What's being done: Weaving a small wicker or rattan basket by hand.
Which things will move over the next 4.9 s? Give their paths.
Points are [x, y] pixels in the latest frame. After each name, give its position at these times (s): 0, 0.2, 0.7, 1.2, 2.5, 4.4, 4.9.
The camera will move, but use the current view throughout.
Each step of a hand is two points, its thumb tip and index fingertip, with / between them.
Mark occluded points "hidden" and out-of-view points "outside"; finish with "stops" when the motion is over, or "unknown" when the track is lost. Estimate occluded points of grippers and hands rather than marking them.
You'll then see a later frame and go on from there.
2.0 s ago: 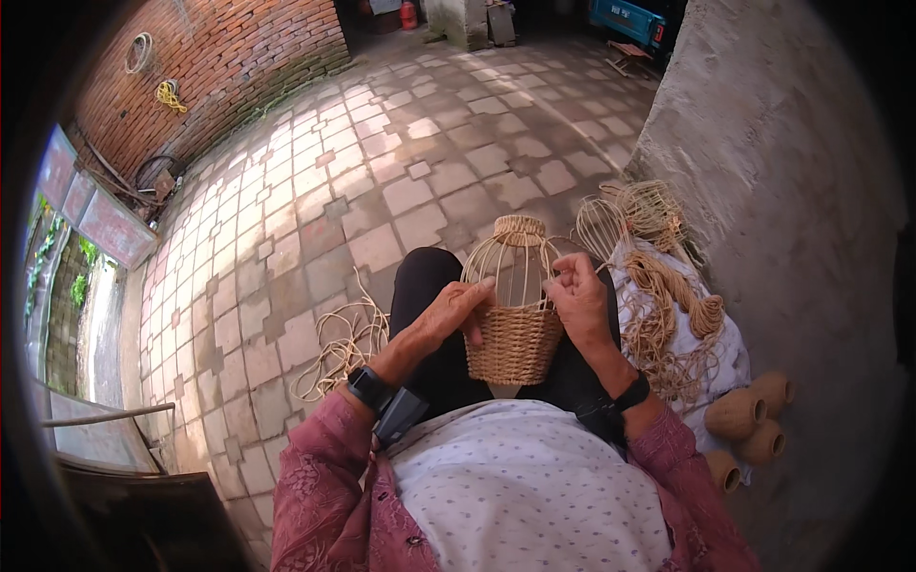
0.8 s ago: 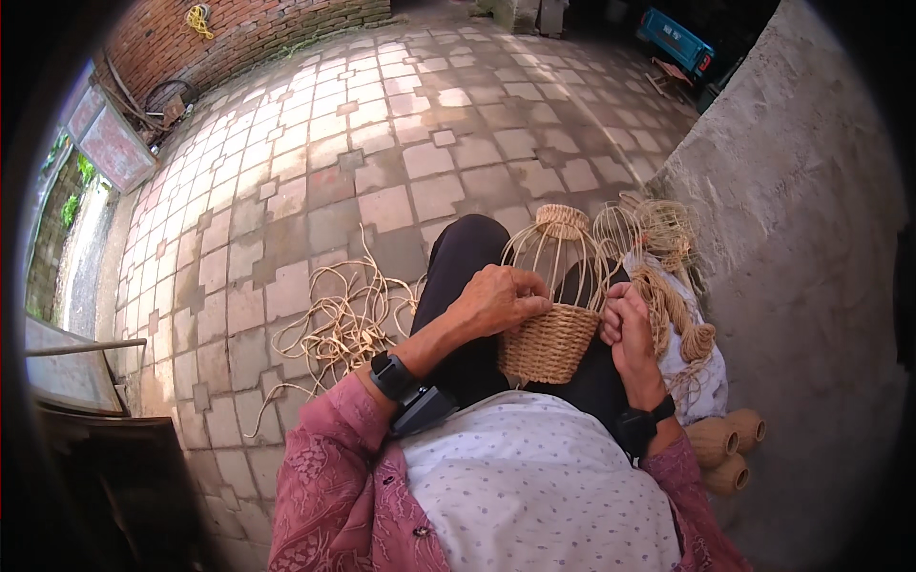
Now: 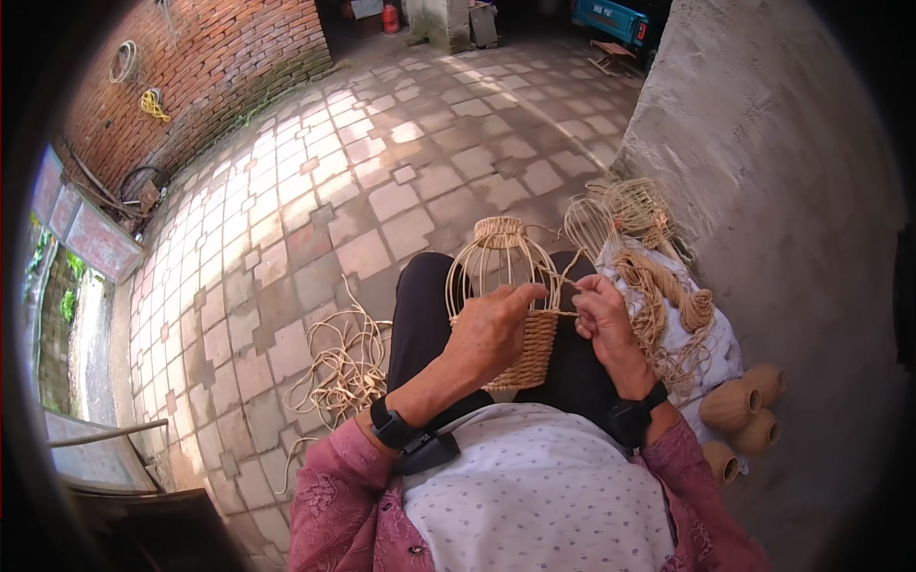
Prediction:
twisted tan weaving cord: [570, 283] [586, 313] [583, 311] [554, 248] [527, 268] [532, 270] [548, 273]
left hand: [522, 314]/[536, 299] [529, 314]/[541, 299] [496, 308]/[492, 309] [501, 314]/[493, 317] [504, 307]/[511, 301] [488, 300]/[479, 315] [465, 297]/[463, 311]
right hand: [578, 297]/[582, 288] [641, 293]/[640, 289] [590, 334]/[580, 349] [532, 264]/[527, 264] [538, 257]/[548, 267] [544, 282]/[541, 283] [563, 289]/[564, 275]

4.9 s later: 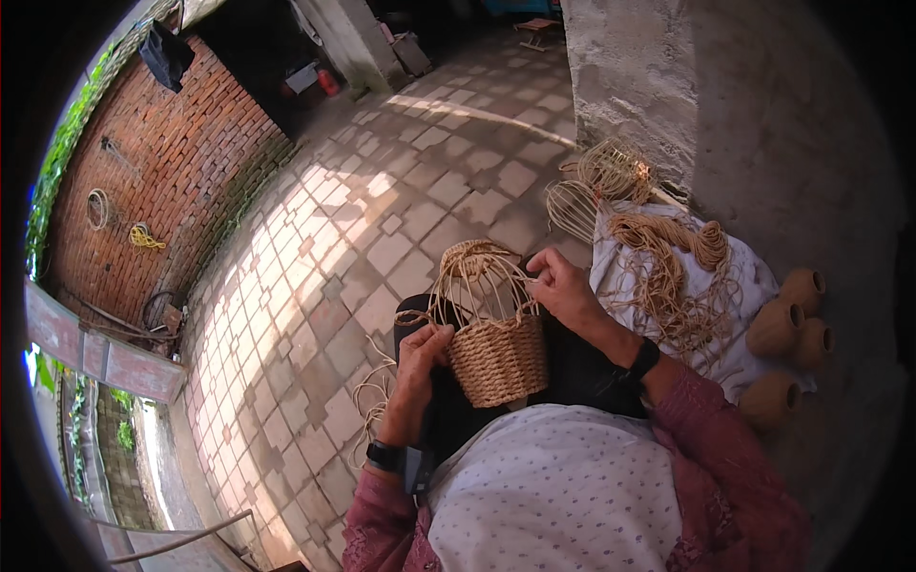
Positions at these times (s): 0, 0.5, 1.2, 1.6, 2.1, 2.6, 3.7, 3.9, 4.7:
twisted tan weaving cord: [521, 277] [551, 297] [567, 288] [595, 293] [538, 288] [589, 329] [431, 316] [452, 327] [431, 297]
left hand: [449, 328]/[453, 341] [447, 330]/[451, 342] [447, 330]/[449, 344] [445, 330]/[448, 344] [443, 331]/[447, 344] [442, 330]/[446, 342] [467, 350]/[470, 338] [458, 344]/[466, 336] [474, 323]/[473, 334]
right hand: [541, 288]/[537, 274] [570, 284]/[574, 259] [609, 278]/[614, 272] [655, 313]/[657, 311] [554, 295]/[562, 293] [729, 368]/[734, 368] [449, 331]/[448, 313] [461, 307]/[461, 322] [468, 295]/[466, 281]

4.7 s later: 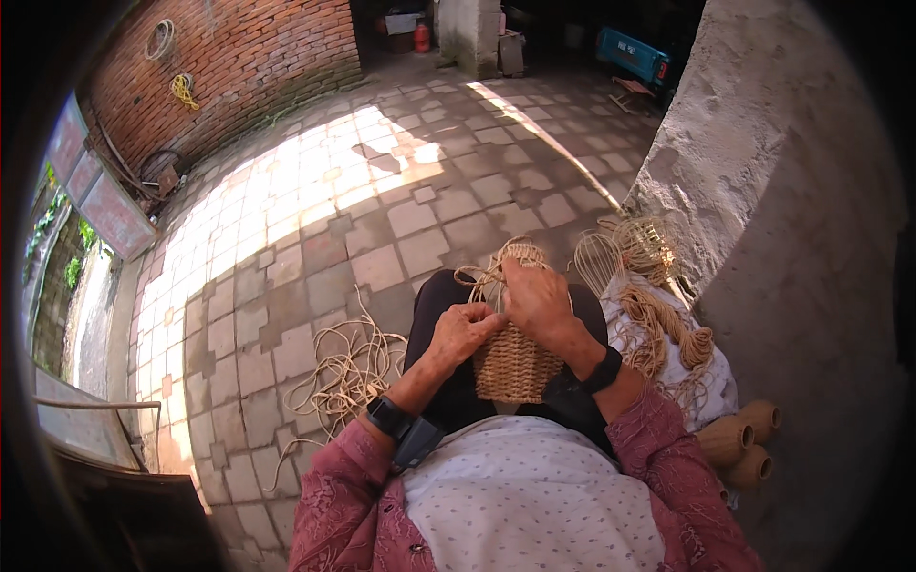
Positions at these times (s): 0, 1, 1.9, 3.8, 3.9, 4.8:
twisted tan weaving cord: [475, 277] [575, 314] [576, 314] [598, 350] [602, 351] [560, 327]
left hand: [503, 319]/[494, 329] [539, 319]/[537, 317] [538, 329]/[538, 321] [527, 321]/[524, 317] [524, 322]/[519, 317] [531, 309]/[531, 306]
right hand: [511, 292]/[514, 278] [593, 302]/[591, 304] [585, 325]/[590, 320] [660, 389]/[657, 393] [646, 373]/[638, 381] [577, 335]/[584, 336]

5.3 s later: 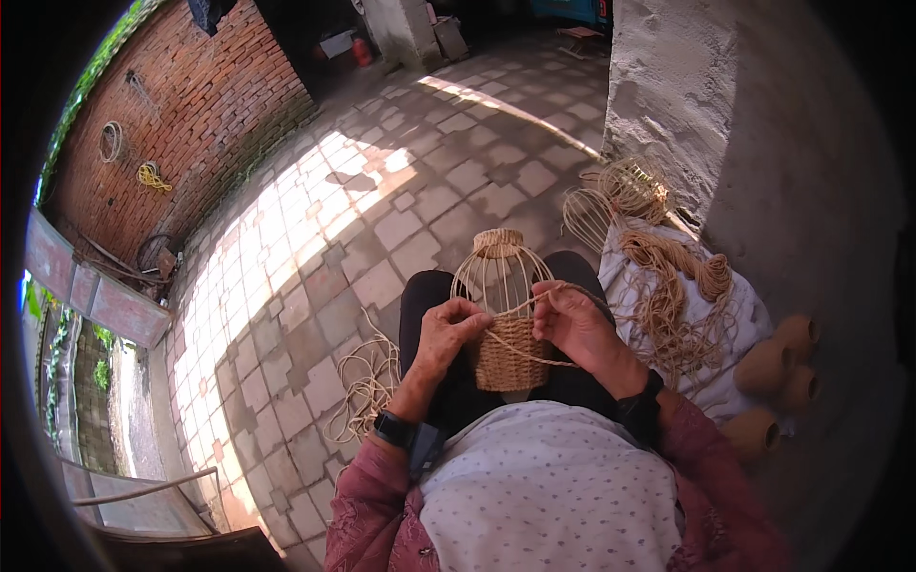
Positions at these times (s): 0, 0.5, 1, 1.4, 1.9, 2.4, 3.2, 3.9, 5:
twisted tan weaving cord: [530, 300] [516, 259] [547, 286] [561, 281] [500, 282] [557, 290] [521, 268] [546, 291] [547, 316]
left hand: [486, 315]/[482, 318] [490, 317]/[478, 320] [489, 319]/[475, 320] [496, 308]/[500, 299] [480, 309]/[476, 304] [473, 309]/[469, 301] [514, 303]/[523, 285] [508, 307]/[516, 294] [483, 302]/[482, 292]
right hand: [559, 290]/[536, 290] [498, 285]/[496, 278] [570, 303]/[569, 297] [572, 275]/[573, 274] [513, 268]/[511, 261] [569, 301]/[573, 293] [534, 273]/[536, 268] [562, 292]/[565, 275] [583, 328]/[580, 316]

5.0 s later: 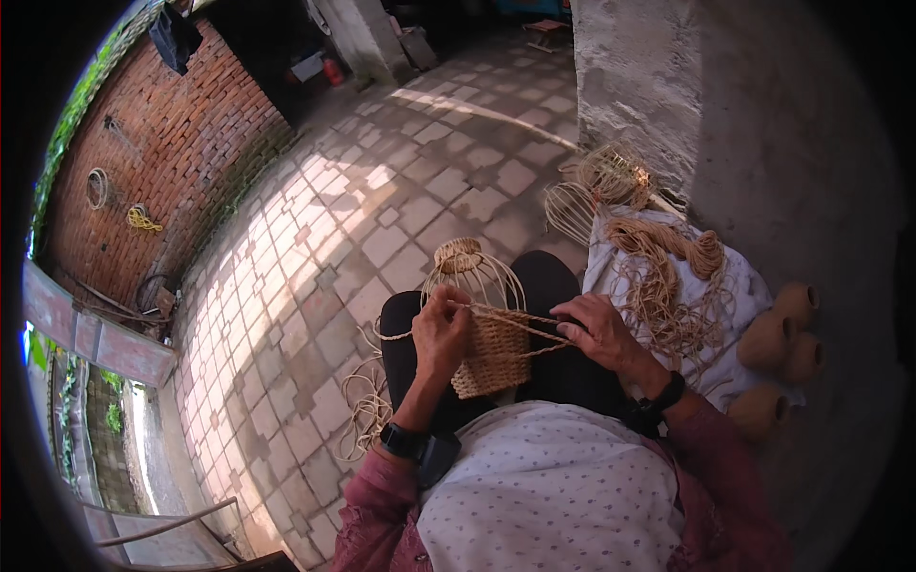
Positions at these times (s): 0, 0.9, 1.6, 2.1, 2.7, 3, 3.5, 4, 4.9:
twisted tan weaving cord: [527, 319] [537, 381] [494, 263] [494, 290] [595, 323] [572, 325] [608, 323] [554, 309] [555, 305]
left hand: [462, 312]/[459, 303] [454, 322]/[450, 320] [449, 327]/[444, 326] [442, 322]/[432, 318] [417, 331]/[406, 326] [428, 325]/[421, 321] [429, 330]/[421, 327] [432, 327]/[424, 322] [516, 312]/[537, 281]
right hand: [565, 326]/[561, 314] [549, 378]/[538, 376] [518, 270]/[523, 266] [510, 302]/[517, 300] [754, 313]/[755, 318] [614, 292]/[612, 288] [724, 322]/[728, 321] [572, 308]/[572, 315] [574, 304]/[589, 300]

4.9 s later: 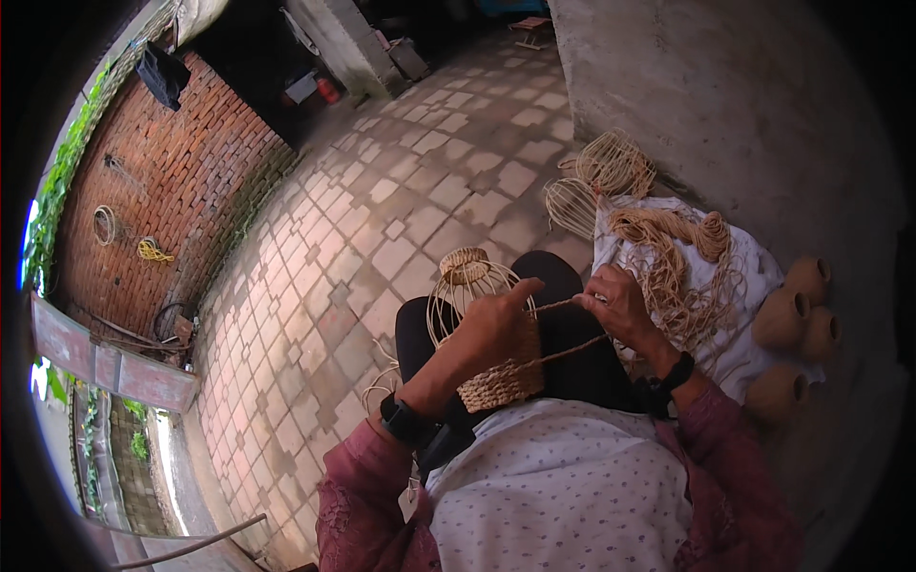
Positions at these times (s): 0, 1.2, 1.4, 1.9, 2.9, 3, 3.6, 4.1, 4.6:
twisted tan weaving cord: [558, 303] [499, 234] [489, 242] [531, 264] [594, 271] [599, 276] [515, 285] [522, 308] [530, 301]
left hand: [518, 313]/[535, 281] [469, 327]/[465, 314] [468, 327]/[461, 314] [475, 320]/[478, 298] [462, 322]/[458, 310] [461, 318]/[459, 304] [493, 313]/[498, 291] [491, 316]/[496, 297] [464, 322]/[450, 308]
right hand: [576, 300]/[592, 295] [465, 283]/[471, 282] [471, 298]/[469, 288] [544, 275]/[549, 280] [665, 273]/[670, 270] [694, 285]/[705, 287] [530, 287]/[530, 282] [522, 286]/[527, 285] [545, 287]/[550, 292]

